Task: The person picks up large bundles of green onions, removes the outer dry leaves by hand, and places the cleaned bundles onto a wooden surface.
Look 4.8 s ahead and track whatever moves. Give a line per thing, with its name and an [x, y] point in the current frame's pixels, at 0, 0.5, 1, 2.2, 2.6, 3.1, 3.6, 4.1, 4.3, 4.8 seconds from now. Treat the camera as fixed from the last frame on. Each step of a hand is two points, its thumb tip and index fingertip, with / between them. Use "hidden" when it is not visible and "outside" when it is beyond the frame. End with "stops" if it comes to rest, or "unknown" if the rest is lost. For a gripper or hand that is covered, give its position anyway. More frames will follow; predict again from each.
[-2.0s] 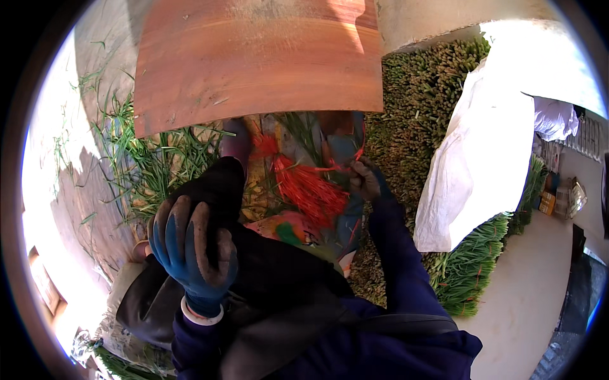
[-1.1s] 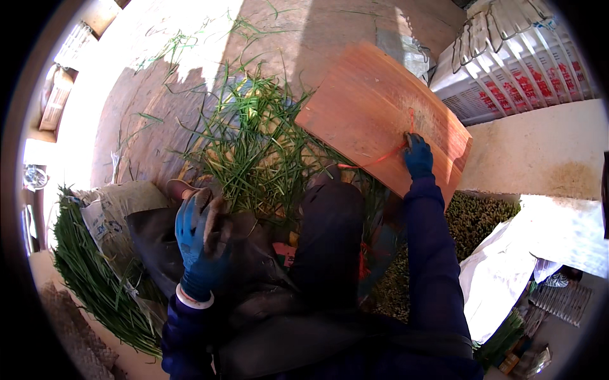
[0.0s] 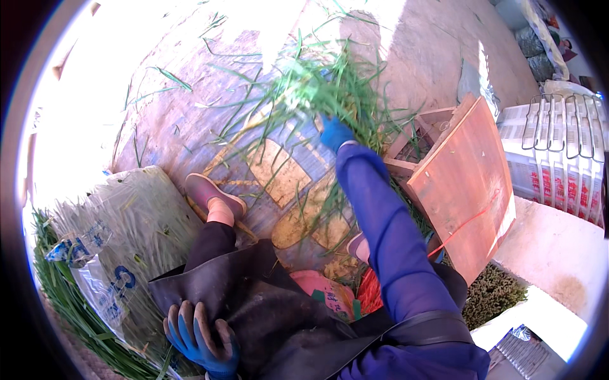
pile of loose green leaf scraps: [324, 95] [352, 80] stops
bunch of green onions: hidden hidden hidden [142, 370] [135, 372] outside [132, 375] hidden hidden outside
left hand: [216, 322]/[199, 304] [226, 321]/[206, 303] [246, 358]/[224, 347] [183, 369]/[153, 366] outside/[145, 370] outside outside/[153, 364] [181, 372]/[152, 369] outside outside
right hand: [322, 136]/[320, 127] [346, 178]/[348, 176] [250, 204]/[246, 189] outside outside/[162, 374] outside/[162, 377] outside unknown

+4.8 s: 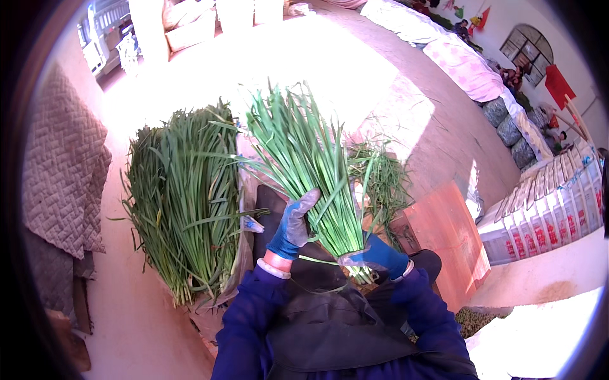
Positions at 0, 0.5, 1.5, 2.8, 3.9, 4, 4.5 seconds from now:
bunch of green onions: [312, 176] [366, 222] [336, 255] [285, 275] [291, 274] [290, 276] [293, 279]
left hand: [310, 196]/[324, 188] [366, 236]/[366, 226] [333, 245]/[346, 253] [254, 316]/[257, 321] [251, 313]/[253, 318] [249, 316]/[252, 320] [248, 310]/[255, 310]
right hand: [342, 260]/[334, 235] [362, 236]/[360, 221] [342, 250]/[345, 233] [318, 269]/[322, 255] [324, 260]/[319, 249] [325, 259]/[321, 250] [324, 252]/[318, 245]

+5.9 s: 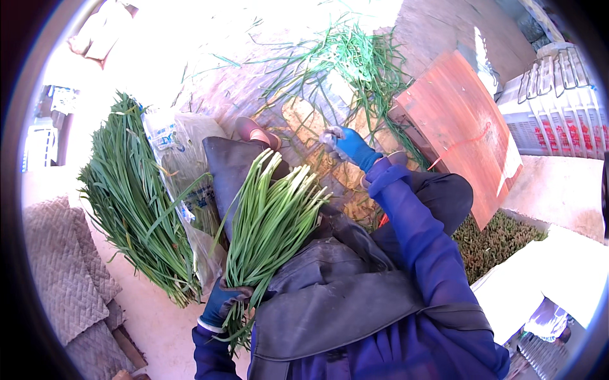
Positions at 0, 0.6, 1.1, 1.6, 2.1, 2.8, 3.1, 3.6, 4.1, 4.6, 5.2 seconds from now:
bunch of green onions: [268, 228] [244, 225] [243, 226] [246, 224] [252, 229] [260, 229] [262, 231] [267, 233] [260, 207] [291, 231] [331, 233]
left hand: [223, 275]/[244, 274] [235, 289]/[242, 290] [234, 281]/[246, 280] [233, 277]/[246, 273] [235, 275]/[246, 271] [244, 291]/[251, 290] [249, 291]/[251, 288] [253, 294]/[250, 279] [242, 257]/[239, 235] [266, 301]/[251, 264] [316, 253]/[317, 220]
right hand: [319, 143]/[317, 140] [292, 167]/[292, 153] [294, 188]/[295, 180] [266, 178]/[261, 164] [312, 158]/[309, 159] [331, 136]/[329, 128] [295, 158]/[296, 150] [288, 180]/[298, 179] [341, 170]/[341, 159] [306, 167]/[284, 172] [340, 148]/[303, 154]

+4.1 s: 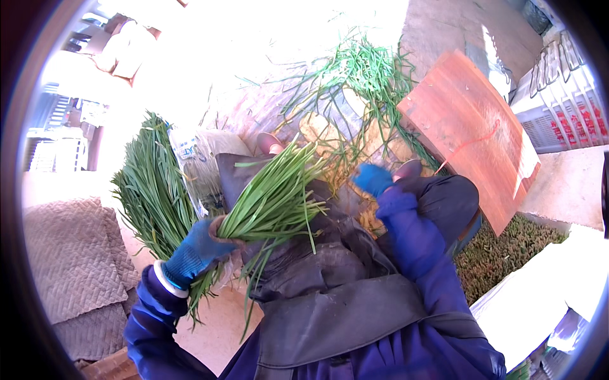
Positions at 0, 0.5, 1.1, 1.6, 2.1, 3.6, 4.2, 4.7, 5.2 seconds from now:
bunch of green onions: [262, 204] [297, 232] [328, 231] [304, 241] [289, 241] [304, 240] [307, 240] [304, 241] [300, 236]
single green onion stalk: hidden hidden hidden [313, 107] [304, 161] hidden hidden hidden hidden
left hand: [243, 246]/[243, 228] [272, 296]/[259, 260] [312, 249]/[319, 220] [292, 261]/[296, 244] [271, 255]/[281, 245] [292, 264]/[300, 254] [292, 263]/[299, 256] [283, 259]/[292, 253] [287, 258]/[290, 249]
right hand: [352, 177]/[353, 168] [312, 173]/[293, 178] [335, 152]/[301, 159] [332, 123]/[319, 129] [330, 181]/[326, 176] [314, 159]/[312, 151] [303, 193]/[302, 177] [313, 164]/[311, 149] [297, 187]/[296, 175]

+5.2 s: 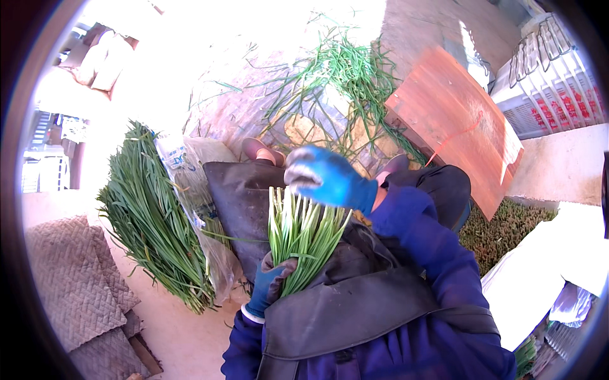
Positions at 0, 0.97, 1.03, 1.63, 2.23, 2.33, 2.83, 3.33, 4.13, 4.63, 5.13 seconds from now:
bunch of green onions: [303, 239] [310, 216] [313, 214] [291, 203] [280, 207] [282, 207] [288, 229] [295, 235] [308, 235] [358, 115] [319, 136]
left hand: [292, 263]/[293, 253] [296, 250]/[298, 242] [296, 248]/[299, 240] [295, 237]/[297, 228] [291, 237]/[292, 225] [291, 237]/[292, 225] [276, 262]/[278, 245] [273, 256]/[289, 249] [295, 262]/[297, 233] [348, 166]/[325, 118] [331, 127]/[276, 94]
right hand: [298, 189]/[296, 177] [314, 176]/[315, 166] [304, 194]/[301, 179] [347, 182]/[344, 170] [288, 192]/[288, 173] [292, 188]/[288, 174] [357, 123]/[349, 121] [344, 214]/[335, 191] [295, 165]/[297, 162] [307, 67]/[310, 42] [267, 96]/[274, 74]

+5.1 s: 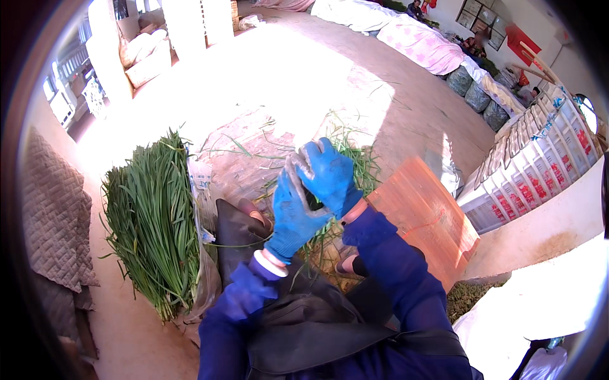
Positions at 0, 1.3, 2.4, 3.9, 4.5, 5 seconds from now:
bunch of green onions: [314, 204] [340, 225] [371, 252] [422, 226] stops
left hand: [328, 196]/[301, 165] [297, 215]/[287, 202] [338, 243]/[346, 224] [286, 305]/[285, 289] [176, 299]/[139, 293] [158, 302]/[136, 282]
right hand: [297, 164]/[305, 153] [355, 260]/[367, 228] [376, 280]/[385, 256] [356, 239]/[351, 215] [169, 300]/[165, 290] [165, 298]/[171, 288]

